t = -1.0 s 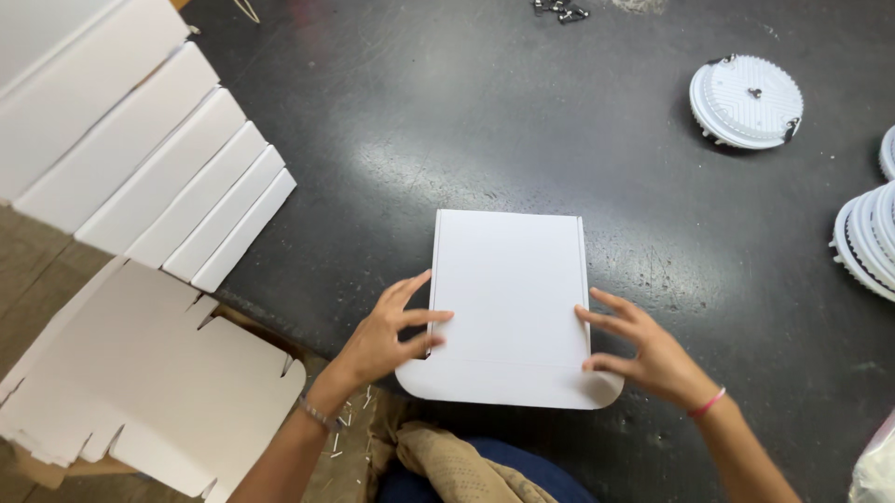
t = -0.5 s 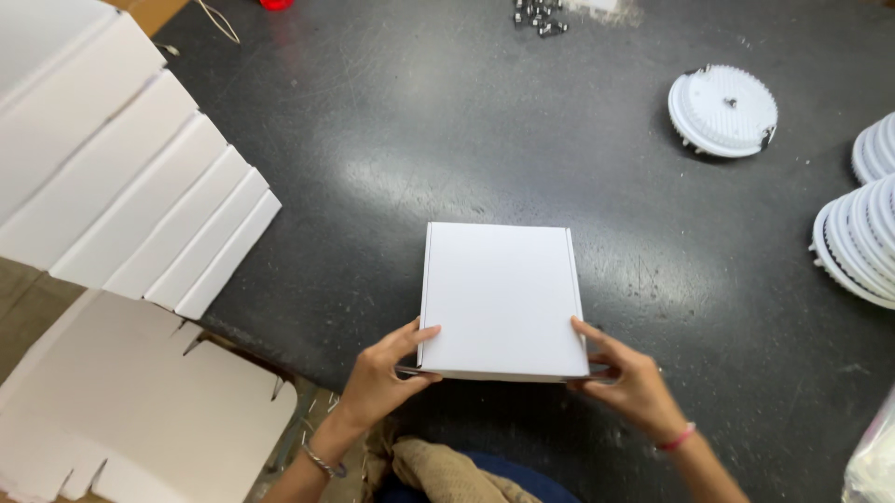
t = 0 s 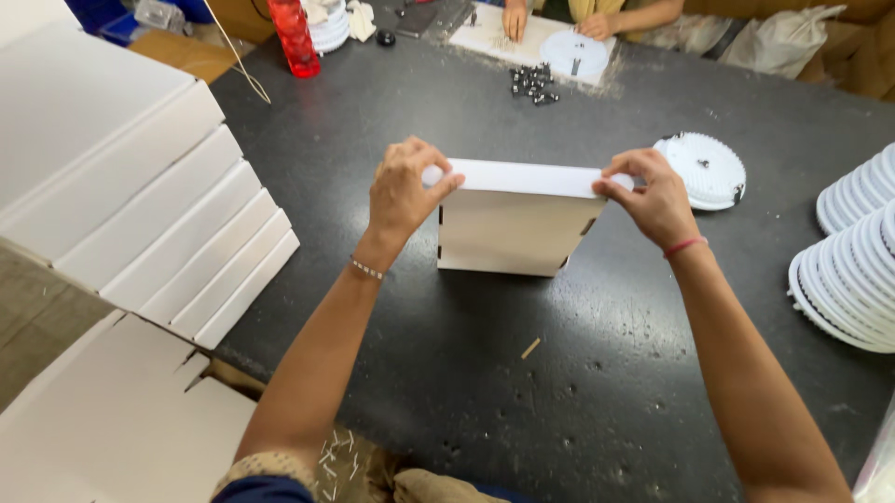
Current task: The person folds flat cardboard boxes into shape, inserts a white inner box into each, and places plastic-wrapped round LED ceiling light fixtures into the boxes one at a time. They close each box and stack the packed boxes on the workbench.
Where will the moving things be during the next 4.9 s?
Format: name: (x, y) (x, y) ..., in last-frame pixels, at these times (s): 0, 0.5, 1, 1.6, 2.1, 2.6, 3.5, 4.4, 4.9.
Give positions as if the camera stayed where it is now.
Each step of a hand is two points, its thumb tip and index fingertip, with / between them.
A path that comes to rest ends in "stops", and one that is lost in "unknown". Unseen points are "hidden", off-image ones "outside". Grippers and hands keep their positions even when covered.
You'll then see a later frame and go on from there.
white cardboard box: (515, 217) (515, 216) (514, 213) (515, 218) (513, 220) (514, 221) (515, 215) (368, 207) (69, 70)
left hand: (464, 177)/(447, 168) (446, 145)/(441, 145) (455, 143)/(450, 145) (452, 169)/(446, 166) (455, 193)/(446, 183) (453, 191)/(442, 167) (454, 184)/(441, 162) (289, 418)/(264, 395) (139, 360)/(57, 351)
right hand: (595, 186)/(607, 172) (630, 171)/(624, 162) (616, 176)/(613, 158) (608, 196)/(609, 175) (602, 250)/(608, 237) (474, 366)/(473, 349) (559, 260)/(560, 259) (464, 221)/(437, 208) (231, 129)/(279, 117)

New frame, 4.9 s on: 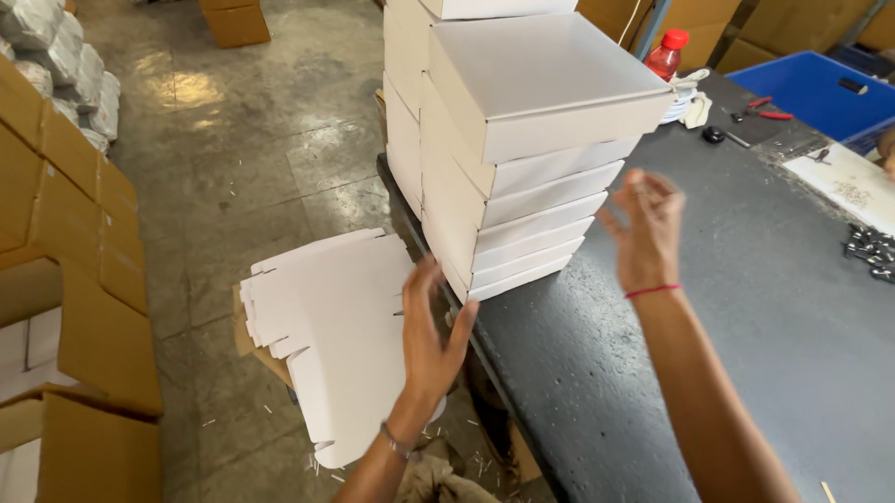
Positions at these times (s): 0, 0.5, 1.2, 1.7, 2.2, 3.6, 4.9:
white cardboard box: (545, 84) (538, 93) (553, 110) hidden hidden hidden hidden
left hand: (471, 301)/(435, 262) (521, 157)/(473, 110) unknown
right hand: (630, 174)/(646, 176) (646, 122)/(638, 131) (765, 434)/(806, 451) (532, 462)/(573, 430) outside unknown

